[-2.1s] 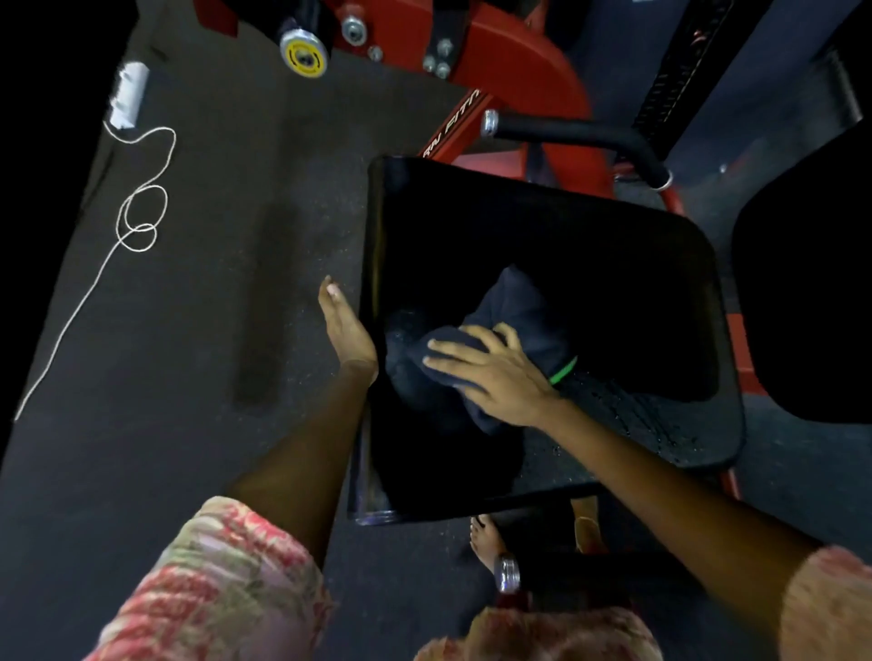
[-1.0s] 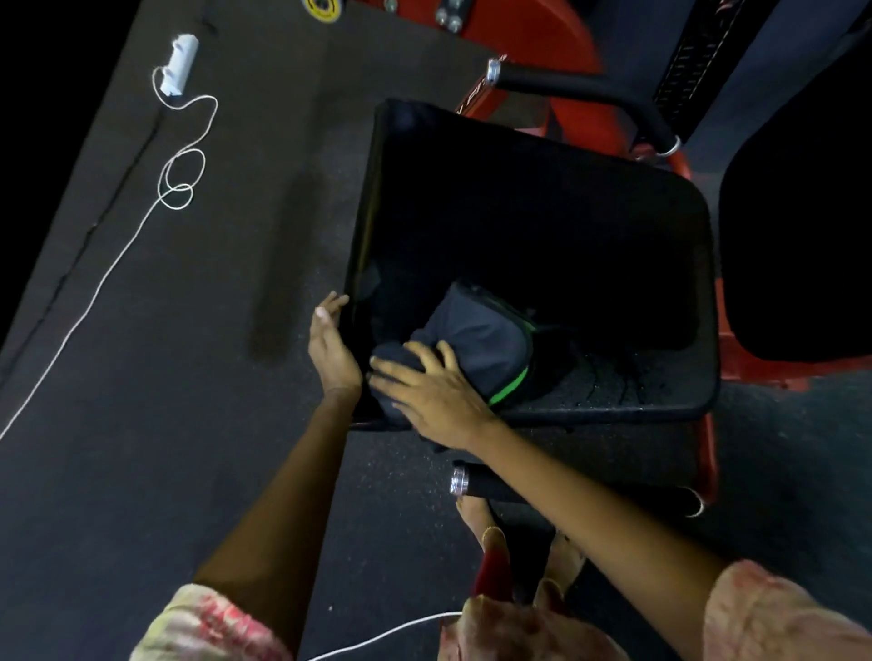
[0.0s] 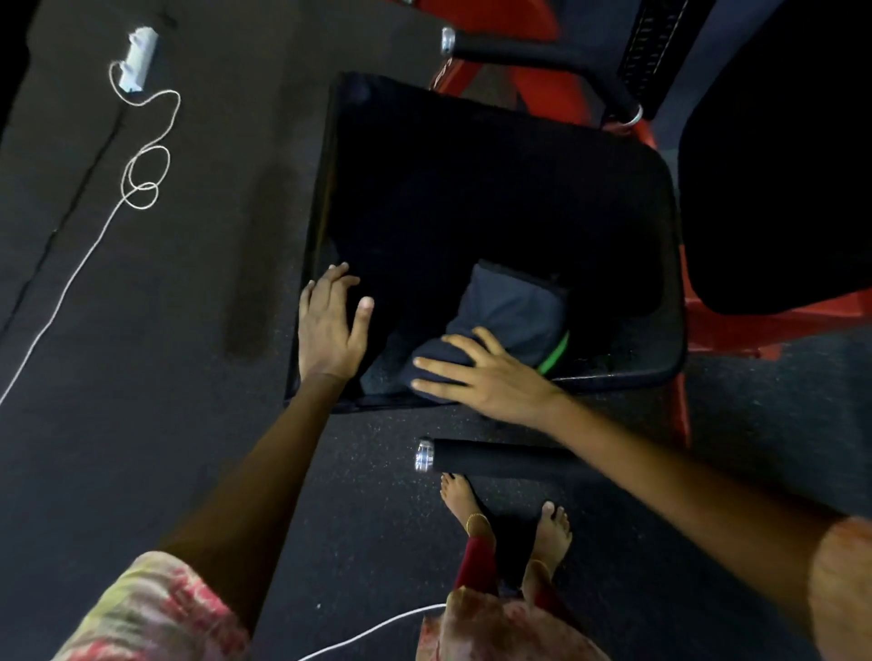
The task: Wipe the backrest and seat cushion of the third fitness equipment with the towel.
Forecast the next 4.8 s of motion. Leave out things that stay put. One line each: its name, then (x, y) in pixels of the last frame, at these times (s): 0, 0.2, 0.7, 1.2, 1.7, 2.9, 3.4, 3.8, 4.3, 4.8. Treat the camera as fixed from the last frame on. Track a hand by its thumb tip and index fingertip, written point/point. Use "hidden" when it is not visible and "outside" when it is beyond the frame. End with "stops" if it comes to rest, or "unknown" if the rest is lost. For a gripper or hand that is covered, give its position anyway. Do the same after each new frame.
dark blue and green towel: (493, 334) (518, 337) (538, 356) (618, 375) (674, 370) (662, 305) (616, 274) (635, 273) (641, 263) (583, 216)
left hand: (366, 292)/(356, 284) (372, 293)/(358, 285) (376, 294)/(358, 288) (496, 300)/(477, 277) (502, 305)/(481, 282) (517, 249)/(500, 223) (514, 243)/(497, 213) (513, 252)/(501, 214) (501, 213)/(487, 174) (480, 195)/(466, 151)
right hand: (476, 384)/(422, 363) (474, 396)/(448, 361) (463, 380)/(462, 330) (563, 379)/(550, 337) (614, 356)/(613, 324) (612, 255)/(655, 237) (536, 240)/(562, 203) (567, 227)/(597, 197) (602, 205)/(648, 188) (516, 214)/(525, 178)

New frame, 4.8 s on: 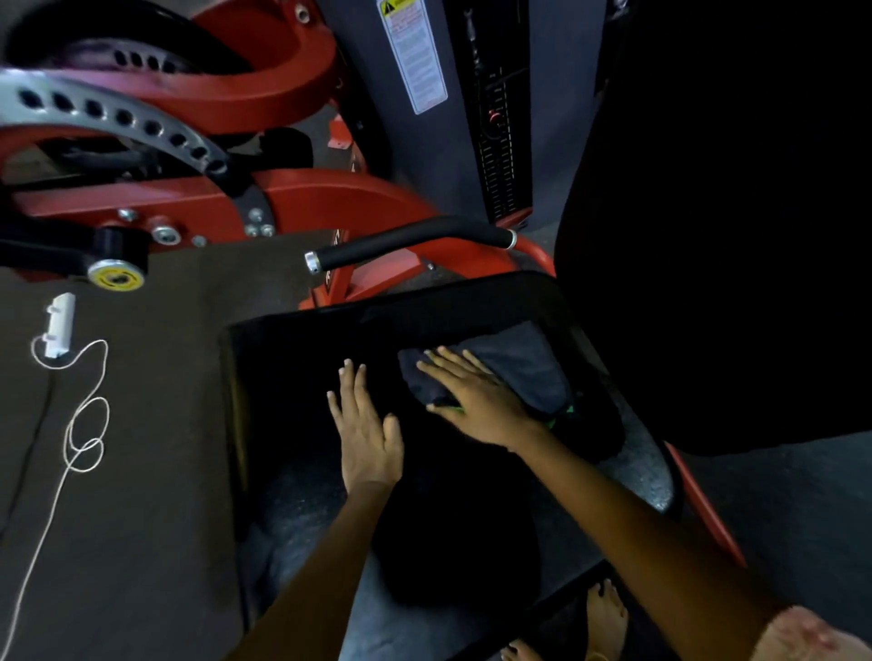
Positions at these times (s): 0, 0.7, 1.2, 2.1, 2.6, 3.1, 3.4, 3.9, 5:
dark blue and green towel: (501, 373) (452, 349) (457, 326) (516, 307) (570, 360) (641, 450) (664, 505) (598, 556) (375, 590)
left hand: (388, 414)/(360, 367) (337, 383)/(324, 343) (309, 348)/(304, 318) (417, 324)/(425, 292) (426, 354)/(426, 312) (441, 403)/(435, 357) (437, 472)/(440, 407) (407, 544)/(419, 469) outside/(240, 599)
right hand: (436, 401)/(431, 357) (384, 368)/(387, 328) (396, 319)/(403, 280) (454, 287)/(470, 255) (542, 295)/(581, 284) (585, 372)/(621, 367) (613, 432)/(660, 420) (515, 509)/(555, 468) (295, 610)/(296, 542)

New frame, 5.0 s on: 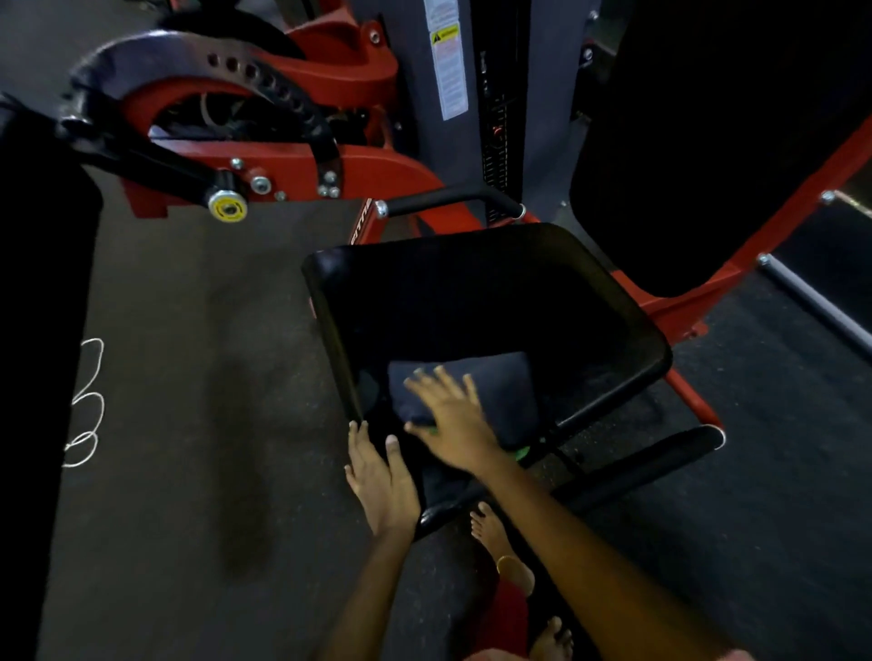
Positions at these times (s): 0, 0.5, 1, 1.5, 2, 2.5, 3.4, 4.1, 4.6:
dark blue and green towel: (470, 402) (471, 373) (397, 366) (481, 465) (459, 540) (497, 514) (568, 427) (576, 416) (618, 396)
left hand: (386, 433)/(363, 420) (375, 440)/(356, 426) (369, 435)/(328, 433) (392, 443)/(400, 417) (419, 474)/(429, 430) (441, 483)/(439, 438) (446, 466)/(439, 436) (517, 394)/(514, 364) (525, 396)/(517, 365)
right hand: (410, 421)/(407, 374) (405, 379)/(410, 338) (348, 414)/(324, 378) (416, 476)/(435, 422) (407, 533)/(456, 505) (456, 506)/(508, 482) (543, 400)/(599, 397) (550, 401)/(604, 393) (617, 366)/(661, 358)

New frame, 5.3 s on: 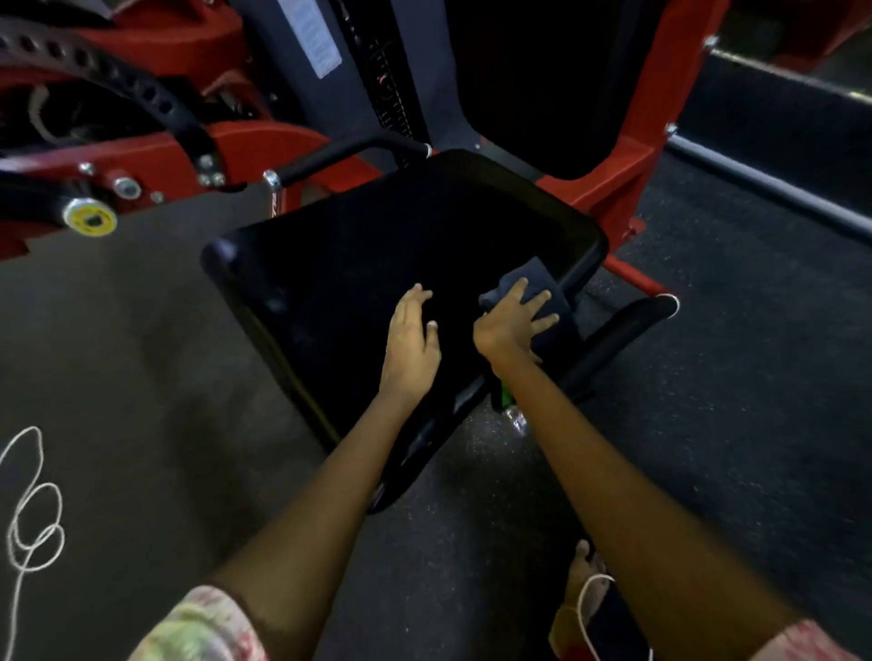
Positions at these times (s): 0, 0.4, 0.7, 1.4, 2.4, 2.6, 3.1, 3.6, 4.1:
dark blue and green towel: (531, 320) (469, 413) (433, 466) (334, 372) (268, 290) (249, 259) (241, 239) (300, 211) (427, 162)
left hand: (431, 321)/(429, 291) (364, 414)/(341, 383) (345, 459)/(311, 438) (256, 485)/(316, 447) (300, 338)/(261, 368) (276, 318)/(242, 344) (211, 273)/(202, 277) (212, 241)/(203, 246) (214, 236)/(199, 243)
right hand: (487, 314)/(528, 275) (409, 422)/(434, 361) (399, 548)/(360, 467) (301, 464)/(281, 441) (260, 355)/(237, 341) (227, 317)/(210, 300) (206, 263)/(190, 238) (245, 235)/(245, 216) (378, 176)/(391, 157)

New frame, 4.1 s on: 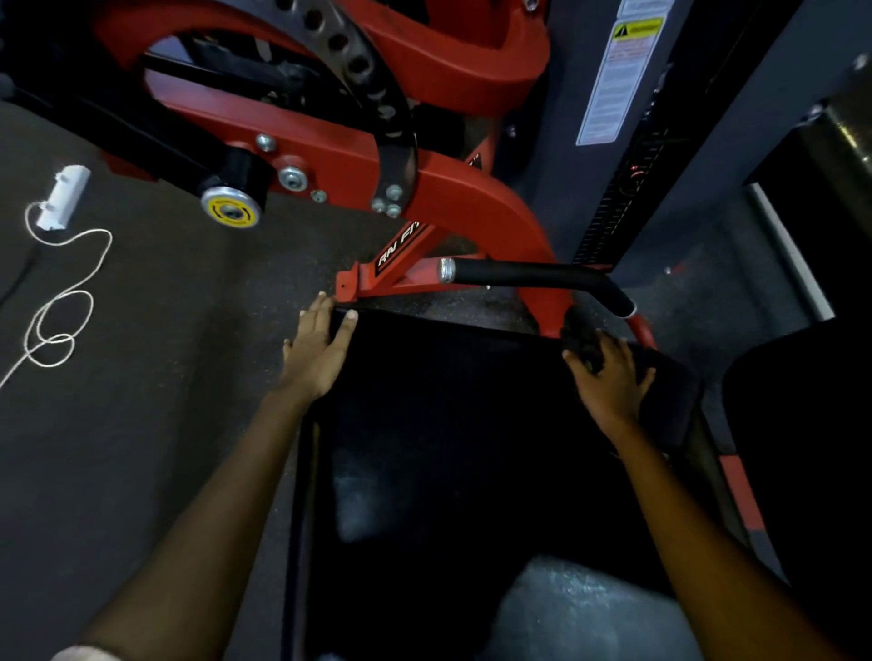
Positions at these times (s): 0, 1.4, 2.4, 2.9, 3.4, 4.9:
dark blue and green towel: (638, 384) (486, 530) (568, 644) outside outside outside
left hand: (349, 313)/(330, 293) (300, 520)/(308, 480) outside/(362, 579) outside/(365, 592) outside/(383, 592) outside
right hand: (568, 352)/(597, 331) (431, 588)/(407, 528) outside/(453, 604) outside outside/(634, 608) unknown

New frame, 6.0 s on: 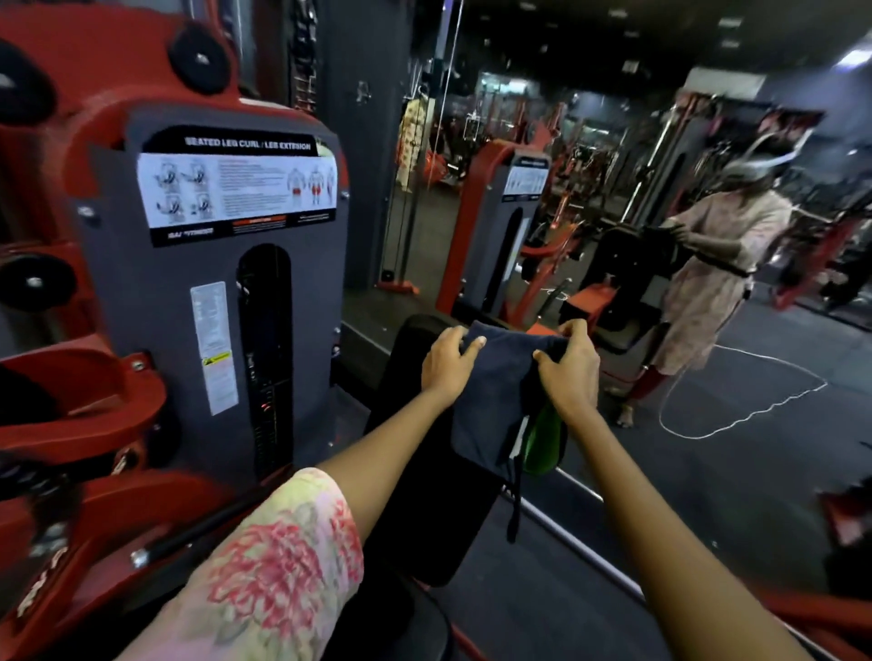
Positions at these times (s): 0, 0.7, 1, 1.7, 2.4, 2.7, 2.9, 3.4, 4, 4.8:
dark blue and green towel: (507, 398) (503, 398) (506, 399) (476, 371) (476, 370) (521, 405) (495, 384) (509, 412) (506, 393) (507, 398)
left hand: (482, 339)/(469, 352) (414, 313)/(426, 311) (410, 303)/(430, 310) (404, 291)/(432, 307) (412, 298)/(427, 307) (414, 293)/(429, 309) (419, 292)/(431, 308) (438, 312)/(428, 308) (428, 314)/(434, 310) (425, 429)/(406, 402)
right hand: (544, 352)/(559, 334) (483, 374)/(491, 348) (484, 364)/(477, 339) (448, 339)/(435, 314) (455, 336)/(449, 313) (519, 363)/(503, 335) (470, 344)/(463, 318) (509, 371)/(505, 342) (463, 377)/(458, 349) (462, 393)/(450, 356)

